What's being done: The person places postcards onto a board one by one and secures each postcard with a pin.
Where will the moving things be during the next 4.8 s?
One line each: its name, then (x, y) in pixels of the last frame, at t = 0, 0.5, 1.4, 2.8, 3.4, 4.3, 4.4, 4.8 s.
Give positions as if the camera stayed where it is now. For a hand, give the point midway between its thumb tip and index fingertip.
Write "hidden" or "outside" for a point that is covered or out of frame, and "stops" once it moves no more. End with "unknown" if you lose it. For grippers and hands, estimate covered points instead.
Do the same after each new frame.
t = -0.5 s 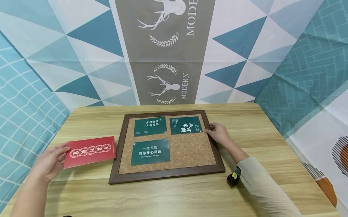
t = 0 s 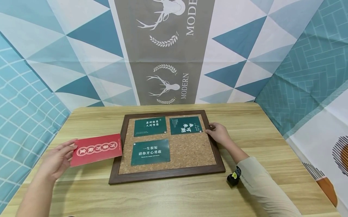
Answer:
red postcard: hidden (105, 147) (122, 146) (149, 148) (158, 148) (165, 148) (166, 148) (171, 147)

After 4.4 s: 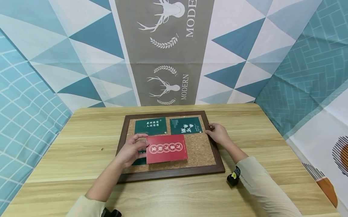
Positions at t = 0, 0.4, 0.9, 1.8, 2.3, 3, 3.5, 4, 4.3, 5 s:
red postcard: (166, 148) (171, 147) (176, 147) (186, 146) (188, 147) stops
left hand: (145, 140) (148, 139) (155, 139) (166, 138) (169, 139) stops

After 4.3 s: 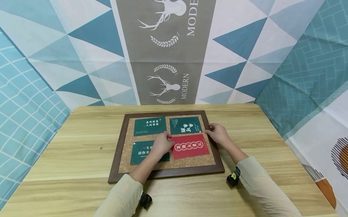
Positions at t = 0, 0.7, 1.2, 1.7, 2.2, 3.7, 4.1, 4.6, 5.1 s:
left hand: (170, 141) (170, 140) (164, 139) (151, 138) (135, 139) (97, 140) (94, 144) (95, 147) (95, 148)

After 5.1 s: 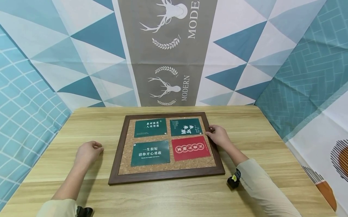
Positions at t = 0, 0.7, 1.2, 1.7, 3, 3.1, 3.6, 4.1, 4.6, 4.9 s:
small metal pin: hidden hidden (102, 141) (111, 140) (125, 139) (126, 139) (134, 138) (140, 138) (149, 142) (153, 144)
left hand: (96, 149) (93, 149) (96, 141) (105, 139) (120, 139) (121, 139) (128, 138) (135, 139) (144, 143) (149, 146)
right hand: (205, 130) (205, 129) (205, 129) (205, 129) (198, 133) (198, 134) (195, 138) (191, 142) (188, 145) (187, 147)

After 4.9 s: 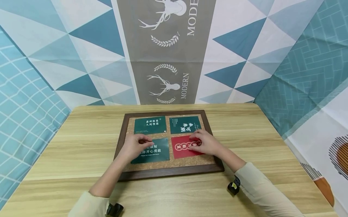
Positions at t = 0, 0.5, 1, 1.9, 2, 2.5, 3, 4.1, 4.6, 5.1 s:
small metal pin: (153, 142) (162, 147) (174, 153) (178, 156) (178, 156) hidden hidden hidden hidden (176, 156)
left hand: (149, 144) (159, 148) (172, 155) (175, 159) (176, 159) (175, 159) (175, 160) (175, 159) stops

